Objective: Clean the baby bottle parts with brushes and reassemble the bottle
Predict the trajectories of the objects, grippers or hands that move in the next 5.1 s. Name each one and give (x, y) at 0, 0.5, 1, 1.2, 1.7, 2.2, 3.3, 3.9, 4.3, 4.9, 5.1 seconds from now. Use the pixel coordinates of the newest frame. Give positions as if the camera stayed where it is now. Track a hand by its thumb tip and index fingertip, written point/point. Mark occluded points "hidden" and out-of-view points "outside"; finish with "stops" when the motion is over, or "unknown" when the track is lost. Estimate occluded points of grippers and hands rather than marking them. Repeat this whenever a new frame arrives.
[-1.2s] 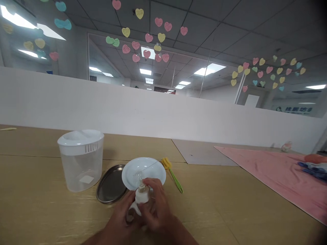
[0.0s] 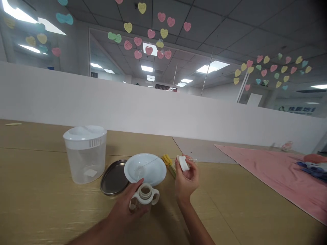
white bottle screw ring: (183, 163) (174, 164) (160, 171) (158, 174) (160, 174) (163, 175) (163, 177) (164, 177) (168, 171) stops
clear silicone bottle nipple: (191, 161) hidden hidden hidden hidden hidden hidden hidden hidden (173, 177) (170, 176)
left hand: (146, 204)/(144, 180) (145, 205)/(144, 180) (146, 205)/(146, 181) (145, 205)/(146, 181) (146, 205)/(146, 183) (144, 206)/(146, 183) (145, 208)/(141, 176) (163, 173)/(168, 177) (168, 173)/(166, 175) stops
right hand: (178, 162)/(186, 161) (169, 162)/(175, 161) (160, 173)/(157, 168) (157, 174)/(154, 169) (154, 175)/(159, 167) (159, 171)/(163, 171) (157, 173)/(159, 172) (163, 188)/(160, 179) (169, 176)/(167, 167) (172, 176)/(168, 165) (172, 174)/(167, 164)

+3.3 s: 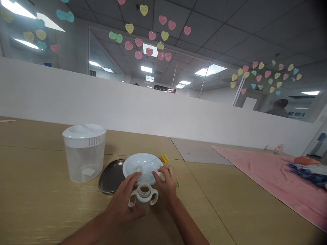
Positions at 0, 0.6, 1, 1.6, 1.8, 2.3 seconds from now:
white bottle screw ring: (161, 176) (163, 176) (166, 170) (165, 170) (164, 169) (155, 167)
clear silicone bottle nipple: hidden hidden hidden (170, 176) (169, 175) (164, 172)
left hand: (143, 206)/(139, 175) (162, 171)/(166, 176) (167, 172)/(165, 174) (166, 171)/(164, 174) (166, 170)/(163, 173) (154, 161)/(154, 164)
right hand: (156, 172)/(157, 172) (162, 186)/(159, 178) (167, 175)/(165, 166) (171, 175)/(166, 164) (171, 174)/(166, 163) (168, 172)/(162, 160)

